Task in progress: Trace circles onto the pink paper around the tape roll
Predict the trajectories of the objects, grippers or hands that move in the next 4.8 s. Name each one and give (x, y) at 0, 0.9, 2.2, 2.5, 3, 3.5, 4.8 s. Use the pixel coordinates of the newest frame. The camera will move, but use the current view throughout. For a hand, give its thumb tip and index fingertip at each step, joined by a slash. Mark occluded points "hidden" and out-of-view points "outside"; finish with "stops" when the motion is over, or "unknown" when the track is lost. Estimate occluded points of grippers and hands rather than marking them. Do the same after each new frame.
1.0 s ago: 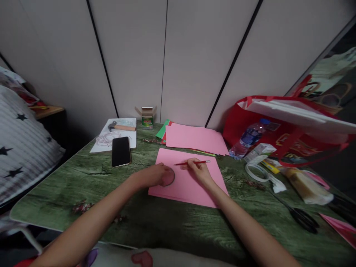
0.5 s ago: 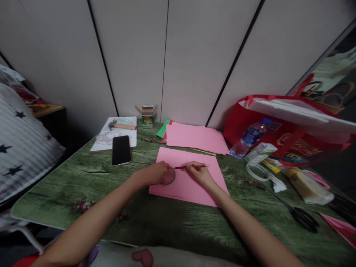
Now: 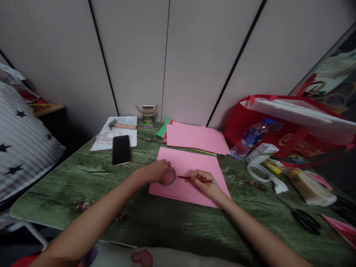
thin white tape roll: (167, 176) (167, 175) (166, 175) (167, 176) (164, 172) hidden (159, 164)
red pencil: (197, 179) (189, 199) (191, 202) (199, 183) (158, 154) (146, 166) (224, 171)
right hand: (191, 177)/(191, 182) (182, 198)/(178, 194) (185, 200)/(177, 196) (192, 179)/(187, 177) (154, 156)/(154, 160) (144, 170)/(147, 171) (215, 176)/(221, 174)

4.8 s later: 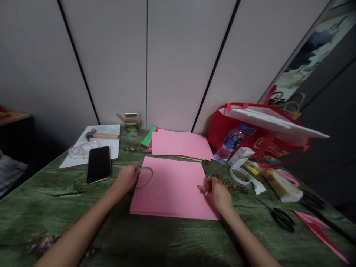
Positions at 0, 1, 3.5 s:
thin white tape roll: (144, 177) (137, 171) (133, 168)
red pencil: (210, 179) (227, 154) (182, 161)
pink paper sheet: (174, 186) (187, 155) (183, 142)
yellow and white snack packet: (281, 185) (281, 185) (223, 191)
left hand: (136, 171)/(137, 174) (139, 165)/(140, 163) (175, 180)/(176, 169)
right hand: (201, 185)/(208, 182) (221, 150)/(218, 148) (225, 200)/(221, 190)

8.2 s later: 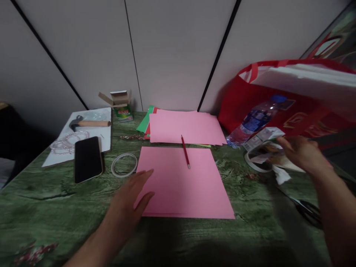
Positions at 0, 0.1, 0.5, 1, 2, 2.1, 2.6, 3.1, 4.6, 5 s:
thin white tape roll: (124, 165) (124, 165) (125, 165) (129, 157) (146, 155) (159, 157) (157, 167) (161, 170) hidden hidden
red pencil: (185, 151) (185, 151) (184, 152) (213, 176) (214, 178) (206, 172) (179, 161) (182, 171) hidden hidden
stack of pink paper: (181, 182) (181, 182) (181, 182) (176, 182) (184, 187) (184, 186) (183, 188) (189, 191) (191, 187) (191, 187)
left hand: (150, 192)/(154, 173) (144, 182)/(148, 166) (127, 175)/(126, 171) (125, 162)/(127, 163) (146, 167)/(145, 171) (151, 168)/(153, 172) (151, 178)/(149, 164) (157, 184)/(144, 153) (154, 180)/(141, 146) (154, 178)/(140, 146)
right hand: (272, 142)/(283, 145) (273, 141)/(291, 138) (187, 149)/(189, 147) (196, 167)/(203, 164) (203, 169)/(204, 165) (197, 165)/(196, 162) (177, 156)/(172, 155) (172, 182)/(174, 166) unknown

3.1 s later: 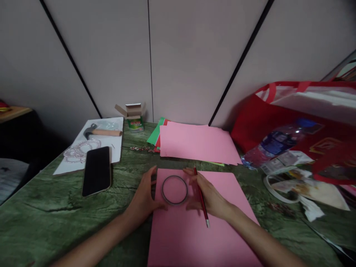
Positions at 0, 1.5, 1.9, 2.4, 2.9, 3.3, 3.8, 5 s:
thin white tape roll: (175, 190) hidden hidden (170, 179) (170, 180) (170, 182) (170, 185) (170, 186)
red pencil: (201, 197) hidden hidden hidden (187, 182) (190, 146) (160, 153) (154, 161)
left hand: (169, 205)/(156, 167) (164, 198)/(153, 159) (164, 196)/(152, 159) (167, 192)/(169, 173) (174, 194)/(180, 182) (175, 195)/(181, 182) (180, 197)/(183, 186) (179, 196)/(182, 183)

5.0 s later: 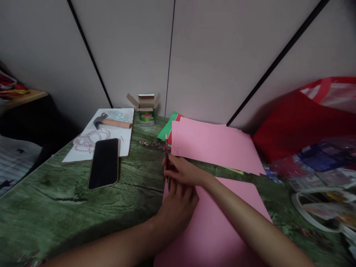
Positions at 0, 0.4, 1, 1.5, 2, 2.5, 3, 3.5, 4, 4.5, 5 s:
red pencil: (167, 162) (177, 153) (201, 153) (222, 169) (220, 172) (219, 176) (230, 206) (228, 236) (186, 247) (177, 240) (178, 240)
left hand: (189, 201)/(194, 187) (191, 201)/(193, 188) (188, 199)/(193, 186) (186, 194)/(193, 188) (184, 198)/(188, 189) stops
right hand: (166, 173)/(164, 168) (172, 165)/(173, 161) (189, 165)/(193, 161) (211, 172)/(210, 173) (207, 176)/(205, 173) (205, 177)/(203, 177) (210, 198)/(208, 200) (204, 221)/(202, 221) (178, 223)/(171, 215) (172, 215)/(168, 212) (174, 217)/(171, 217)

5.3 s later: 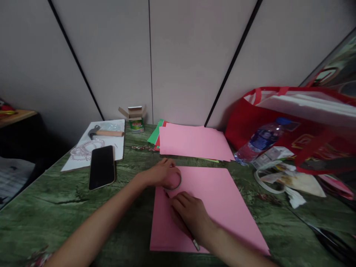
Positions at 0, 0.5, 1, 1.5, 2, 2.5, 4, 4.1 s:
thin white tape roll: (171, 178) (172, 178) (171, 178) (171, 178) (170, 177) (189, 180) (184, 179) (184, 179)
red pencil: (182, 220) (206, 205) (209, 200) (223, 188) (238, 196) (222, 195) (180, 150) (178, 151)
stack of pink paper: (198, 206) (198, 206) (198, 206) (198, 206) (195, 206) (184, 208) (187, 204) (187, 204)
left hand: (171, 187)/(181, 177) (170, 185)/(181, 176) (170, 185)/(180, 176) (169, 184)/(178, 178) (169, 189)/(168, 190) (187, 191)/(193, 190) (189, 196)/(194, 189) (189, 197)/(194, 188)
right hand: (174, 206)/(170, 206) (195, 199)/(187, 197) (198, 197)/(191, 196) (212, 182)/(205, 178) (225, 194)/(223, 178) (211, 194)/(209, 179) (175, 154)/(176, 159) (173, 155)/(174, 159)

